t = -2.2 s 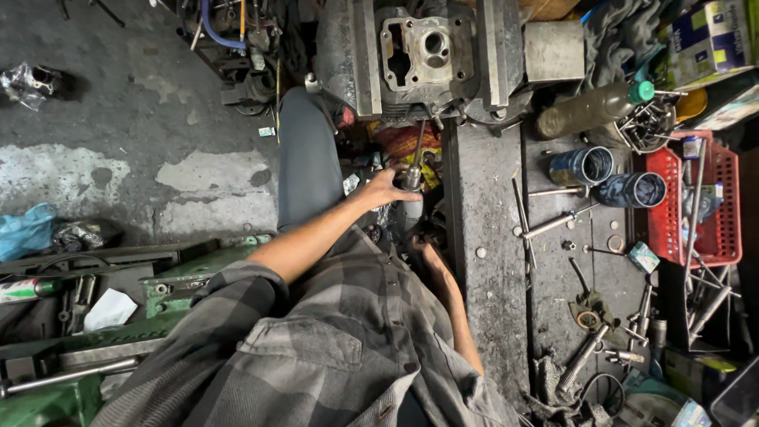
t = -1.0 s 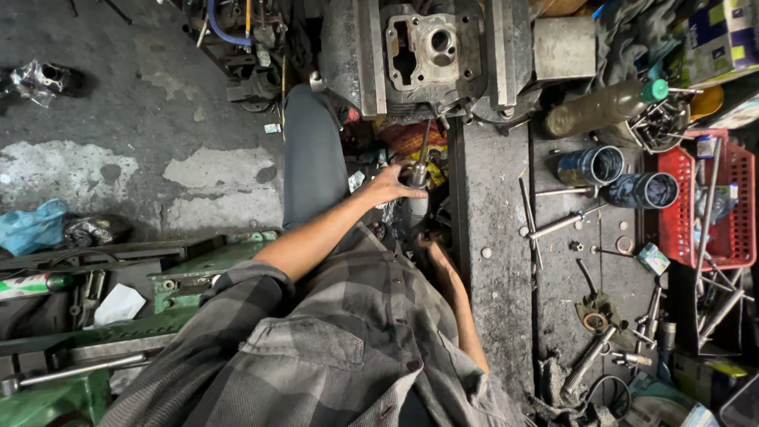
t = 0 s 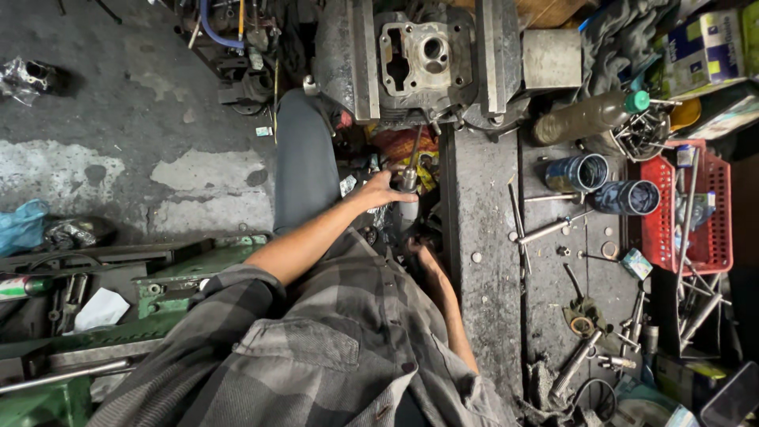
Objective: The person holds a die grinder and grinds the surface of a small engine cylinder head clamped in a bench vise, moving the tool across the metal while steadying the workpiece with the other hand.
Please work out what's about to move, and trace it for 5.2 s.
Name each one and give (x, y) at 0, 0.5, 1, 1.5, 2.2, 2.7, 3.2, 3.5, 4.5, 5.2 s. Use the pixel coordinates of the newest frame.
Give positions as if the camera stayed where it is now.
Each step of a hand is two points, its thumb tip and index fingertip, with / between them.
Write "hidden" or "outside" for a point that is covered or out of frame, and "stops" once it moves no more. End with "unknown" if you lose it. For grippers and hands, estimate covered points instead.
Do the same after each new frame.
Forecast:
right hand: (405, 232)/(400, 244) (406, 234)/(403, 243) (404, 232)/(402, 242) (406, 234)/(406, 239) (402, 233)/(402, 238) (403, 237)/(403, 240) (404, 240)/(400, 251) (407, 228)/(401, 238) (398, 233)/(398, 241) (400, 254)/(397, 259)

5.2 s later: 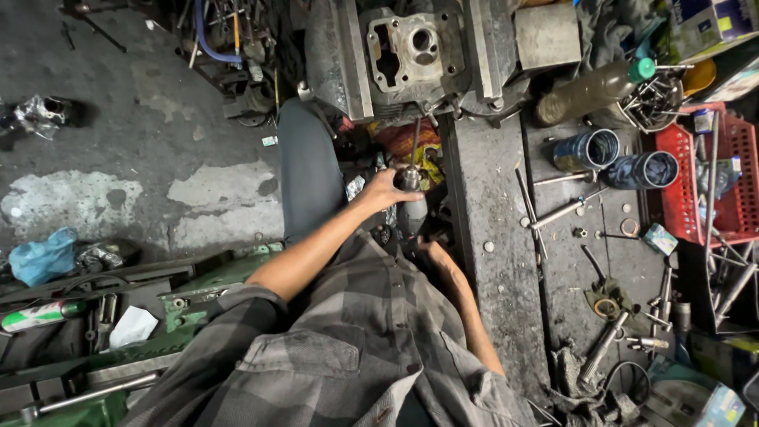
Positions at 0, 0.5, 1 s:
grey die grinder with long bit: (413, 206) (413, 203) (406, 223)
right hand: (412, 249)/(410, 254) (411, 251)/(407, 254) (393, 250)/(392, 242)

